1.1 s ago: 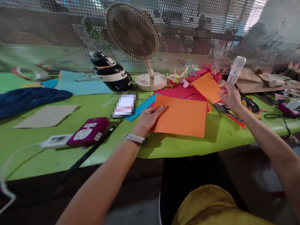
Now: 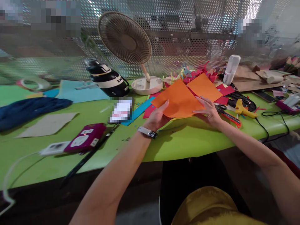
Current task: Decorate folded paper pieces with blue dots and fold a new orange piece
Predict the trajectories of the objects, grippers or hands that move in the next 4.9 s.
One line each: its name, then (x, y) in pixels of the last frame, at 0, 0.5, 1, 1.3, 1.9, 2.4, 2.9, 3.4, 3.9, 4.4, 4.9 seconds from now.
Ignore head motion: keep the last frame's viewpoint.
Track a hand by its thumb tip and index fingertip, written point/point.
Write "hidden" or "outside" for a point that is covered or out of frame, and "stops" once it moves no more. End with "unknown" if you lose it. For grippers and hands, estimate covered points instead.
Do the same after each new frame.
orange paper sheet: (178, 101) (180, 100) (178, 99) (183, 104) (183, 105) (182, 102) (188, 98) stops
left hand: (170, 101)/(174, 98) (169, 103)/(174, 99) (179, 108)/(175, 101) (182, 111)/(179, 108) (181, 110)/(178, 107) (191, 115)/(188, 114) (202, 118)/(199, 114) (205, 120)/(201, 118) (204, 122)/(201, 118) (205, 122)/(200, 120) (204, 124)/(200, 121)
right hand: (196, 114)/(193, 112) (196, 108)/(208, 112) (195, 109)/(201, 110) (199, 106)/(199, 107) (196, 110)/(200, 114) (194, 108)/(196, 112) (197, 103)/(200, 110) (198, 103)/(201, 109) (197, 104)/(200, 109) (197, 104)/(201, 110) (198, 104)/(202, 110)

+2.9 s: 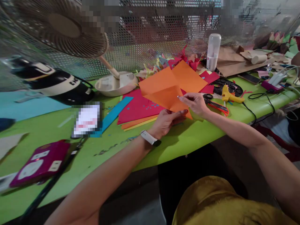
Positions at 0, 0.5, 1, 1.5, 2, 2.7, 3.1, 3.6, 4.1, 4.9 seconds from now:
left hand: (186, 111)/(183, 108) (189, 114)/(186, 111) (189, 116)/(185, 112) (190, 116)/(184, 115) (188, 118)/(185, 115) (189, 118)/(187, 115) (192, 117)/(191, 116) (194, 125)/(193, 121) (182, 108)/(182, 101) (145, 90)/(144, 90)

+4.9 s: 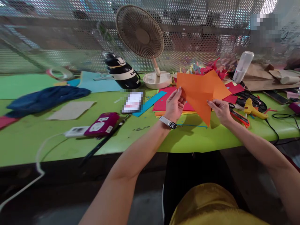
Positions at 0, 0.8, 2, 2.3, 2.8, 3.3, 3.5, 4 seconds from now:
orange paper sheet: (198, 94) (198, 93) (195, 104) (191, 118) (191, 118) (190, 115) (190, 115) (191, 120)
left hand: (182, 89)/(180, 90) (208, 112)/(206, 112) (188, 109)/(185, 107) (180, 120)/(175, 115) (196, 145)/(197, 124) (194, 147)/(194, 124) (193, 146)/(194, 124) (178, 144)/(183, 123)
right hand: (207, 102)/(211, 109) (209, 100)/(211, 107) (205, 107)/(210, 111) (198, 117)/(207, 118) (200, 116)/(205, 118) (193, 146)/(192, 125) (197, 148)/(195, 125) (211, 149)/(207, 127)

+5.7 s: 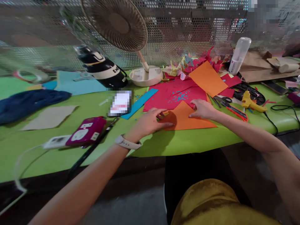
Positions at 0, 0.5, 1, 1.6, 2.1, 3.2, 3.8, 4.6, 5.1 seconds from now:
orange paper sheet: (185, 118) (182, 105) (200, 113) (202, 113) (201, 112) (204, 110) (204, 110) (204, 110) (205, 107)
left hand: (174, 124)/(169, 111) (171, 113)/(169, 99) (181, 122)/(186, 121) (188, 125)/(192, 122) (189, 115)/(179, 119) (198, 137)/(200, 119) stops
right hand: (189, 117)/(190, 107) (189, 103)/(194, 101) (210, 108)/(206, 111) (211, 124)/(209, 120) (207, 111)/(218, 114) (206, 112)/(211, 114) (206, 112)/(211, 113) (206, 112)/(211, 114) (199, 131)/(200, 116)

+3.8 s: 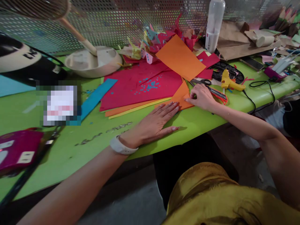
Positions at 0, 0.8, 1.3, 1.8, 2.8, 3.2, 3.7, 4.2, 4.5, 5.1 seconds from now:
left hand: (179, 129)/(180, 107) (179, 128)/(181, 107) (179, 130)/(181, 108) (178, 129)/(181, 108) (161, 132)/(167, 111) (161, 133)/(167, 112) (160, 131)/(166, 111) (169, 116)/(166, 110) (190, 110)/(176, 115) (161, 119)/(144, 124)
right hand: (185, 99)/(191, 100) (186, 99)/(192, 100) (178, 121)/(178, 104) (187, 124)/(185, 107) unknown

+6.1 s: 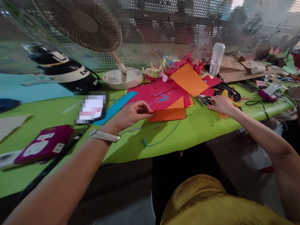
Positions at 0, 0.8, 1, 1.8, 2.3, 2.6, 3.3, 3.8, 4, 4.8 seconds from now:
orange paper sheet: (172, 112) (158, 104) (156, 100) (163, 100) (163, 100) (164, 100) (164, 100) (164, 100) (164, 100) (168, 99)
black-handled scissors: (205, 100) (199, 99) (191, 98) (185, 101) (186, 101) (185, 102) (184, 102) stops
left hand: (155, 116)/(150, 111) (146, 108)/(141, 105) (142, 106)/(137, 105) (162, 118)/(160, 104) (163, 121)/(164, 108) stops
right hand: (209, 107)/(211, 103) (204, 105)/(203, 101) (195, 105)/(194, 100) (189, 104)/(186, 101) (188, 104)/(183, 101) stops

